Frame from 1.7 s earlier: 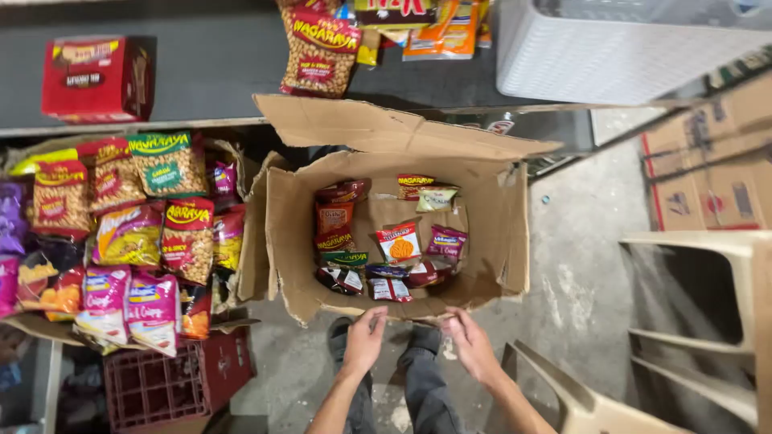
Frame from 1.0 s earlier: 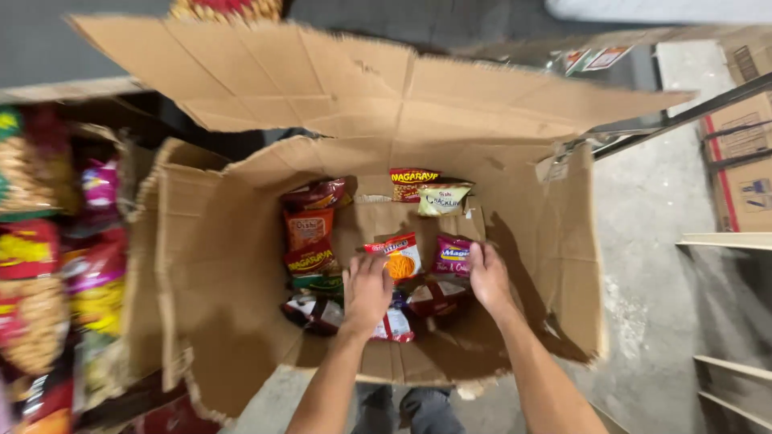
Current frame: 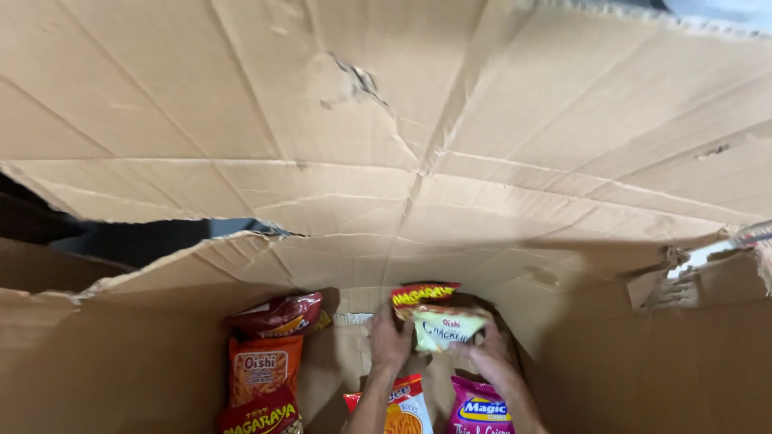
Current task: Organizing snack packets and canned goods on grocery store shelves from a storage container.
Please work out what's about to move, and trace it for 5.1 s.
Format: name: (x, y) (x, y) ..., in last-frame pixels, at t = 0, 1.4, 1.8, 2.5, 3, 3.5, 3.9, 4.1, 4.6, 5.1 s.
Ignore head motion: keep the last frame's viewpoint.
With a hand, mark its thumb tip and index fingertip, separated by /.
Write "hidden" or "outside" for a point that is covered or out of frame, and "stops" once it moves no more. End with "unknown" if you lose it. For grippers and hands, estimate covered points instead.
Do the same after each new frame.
pale green Oishi Cracklings packet: (449, 329) hidden hidden hidden hidden hidden outside outside hidden hidden

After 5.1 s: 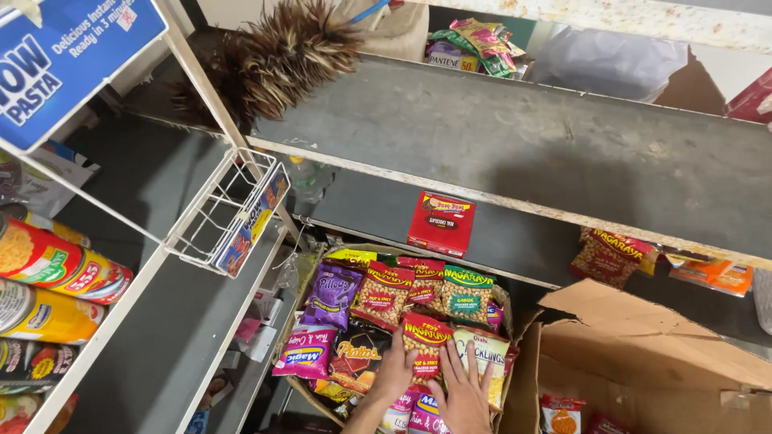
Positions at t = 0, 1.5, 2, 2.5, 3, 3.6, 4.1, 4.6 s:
red Nagaraya nut packet: (425, 347) (395, 345) stops
pale green Oishi Cracklings packet: (481, 364) (448, 356) stops
red and white Rinbee packet: (562, 416) (562, 416) (562, 416) (562, 416) (562, 416) (562, 416) (559, 361) (559, 367)
magenta Magic Thin & Crispy packet: hidden outside outside outside outside outside (609, 380) (603, 382)
left hand: (414, 350)/(402, 323) (439, 384)/(436, 352) outside/(579, 430) outside outside/(569, 419) (549, 366)/(535, 355) (549, 367)/(526, 350) (549, 363)/(535, 356)
right hand: (430, 380)/(445, 344) (463, 426)/(485, 392) outside outside outside (616, 400)/(620, 399) (597, 378)/(622, 380) (586, 381)/(590, 379)

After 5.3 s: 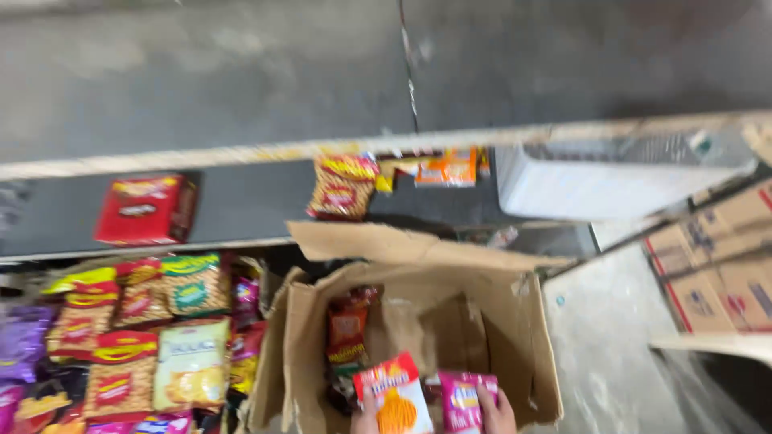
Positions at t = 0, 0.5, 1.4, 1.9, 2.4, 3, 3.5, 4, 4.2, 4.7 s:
red and white Rinbee packet: (393, 398) (362, 429) outside outside outside (61, 329) (37, 318) (101, 260) (102, 259) (110, 259)
magenta Magic Thin & Crispy packet: (468, 403) (458, 430) outside outside (246, 393) (191, 297) (223, 258) (150, 242) (166, 246) (174, 250)
left hand: (368, 377)/(377, 386) (326, 407)/(345, 401) outside outside (57, 429)/(85, 422) (96, 345)/(105, 341) (76, 336)/(87, 332) (140, 284)/(126, 283) (144, 285)/(127, 280) (151, 289)/(122, 277)
right hand: (482, 382)/(479, 380) (473, 377)/(469, 373) outside/(280, 432) outside/(277, 431) (296, 345)/(301, 345) (229, 274)/(247, 271) (243, 249)/(272, 241) (151, 302)/(173, 268) (160, 308)/(178, 273) (162, 312)/(186, 277)

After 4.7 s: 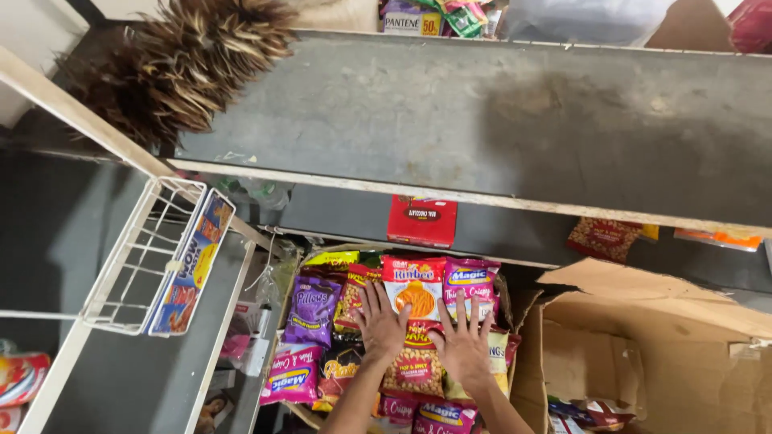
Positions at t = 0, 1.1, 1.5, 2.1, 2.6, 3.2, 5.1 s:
blue Oishi Fish Crackers packet: hidden (572, 397) (572, 397) (572, 397) (572, 397) (559, 333) outside
maroon Nova chips packet: hidden (609, 400) (609, 400) (609, 400) (609, 400) (589, 336) hidden
left hand: (407, 304)/(374, 283) outside/(572, 433) outside (555, 427)/(561, 413) (517, 346)/(524, 336) (518, 322)/(524, 323) (509, 382)/(493, 391)
right hand: (428, 332)/(440, 300) outside outside (629, 433)/(630, 424) (595, 377)/(610, 355) (601, 346)/(593, 326) unknown

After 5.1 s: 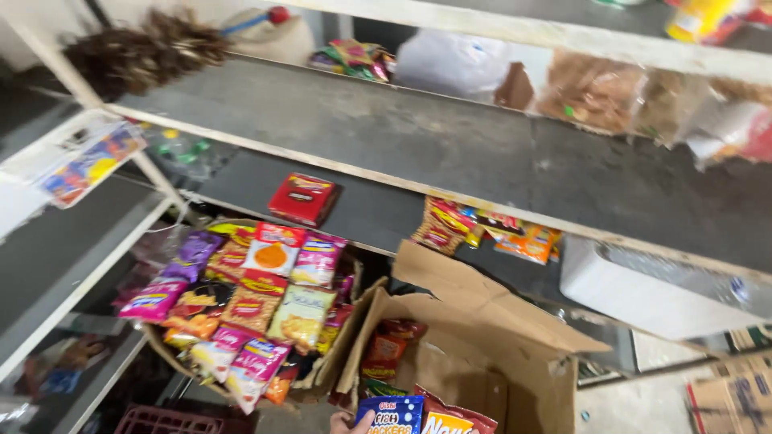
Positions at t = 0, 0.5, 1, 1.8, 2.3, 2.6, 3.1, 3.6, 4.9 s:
blue Oishi Fish Crackers packet: (391, 417) (275, 405) (117, 392) (131, 291) (127, 256) (139, 241) (162, 233) (177, 234) (187, 231)
maroon Nova chips packet: hidden hidden (293, 389) (280, 315) (277, 302) (274, 309) (248, 324) (262, 286) (271, 233)
left hand: (374, 405)/(355, 413) (276, 403)/(274, 388) (173, 412)/(171, 360) (170, 323)/(156, 288) (150, 291)/(139, 259) (157, 276)/(153, 242) (176, 259)/(181, 229) (185, 260)/(192, 237) (201, 268)/(205, 245)

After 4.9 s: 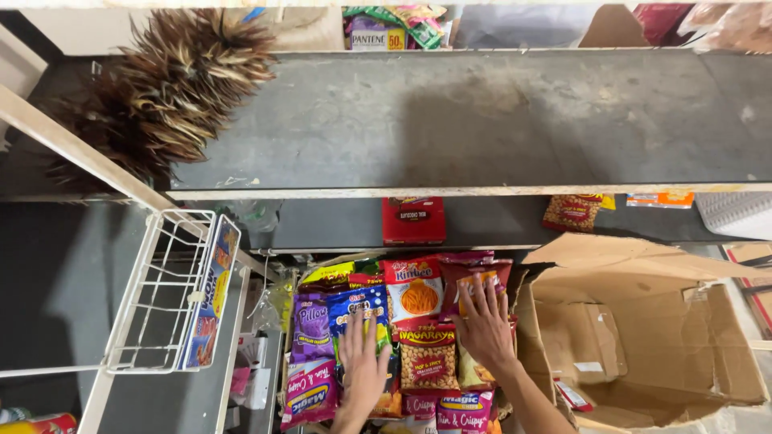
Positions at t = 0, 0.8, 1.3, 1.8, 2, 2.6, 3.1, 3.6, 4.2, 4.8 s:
blue Oishi Fish Crackers packet: (358, 317) (343, 331) stops
maroon Nova chips packet: (475, 287) (465, 300) stops
red Nagaraya nut packet: hidden hidden (519, 327) (519, 327) (519, 327) (519, 327) (514, 293) (535, 297) (613, 338) (710, 424)
green Nagaraya nut packet: hidden hidden (523, 342) (523, 342) (523, 342) (523, 342) (515, 310) (530, 321) (595, 360) hidden
left hand: (387, 342)/(370, 315) (485, 351)/(486, 323) (559, 361)/(563, 345) (557, 349)/(558, 333) (519, 344)/(517, 330) (470, 287)/(466, 282) (473, 299)/(466, 291) (481, 296)/(479, 296) (515, 316)/(506, 311) (549, 359)/(531, 330)
right hand: (453, 316)/(464, 281) (566, 374)/(586, 354) (619, 392)/(630, 374) (615, 383)/(620, 365) (584, 369)/(589, 353) (520, 328)/(521, 320) (505, 323)/(504, 313) (527, 319)/(521, 320) (581, 344)/(558, 343) unknown

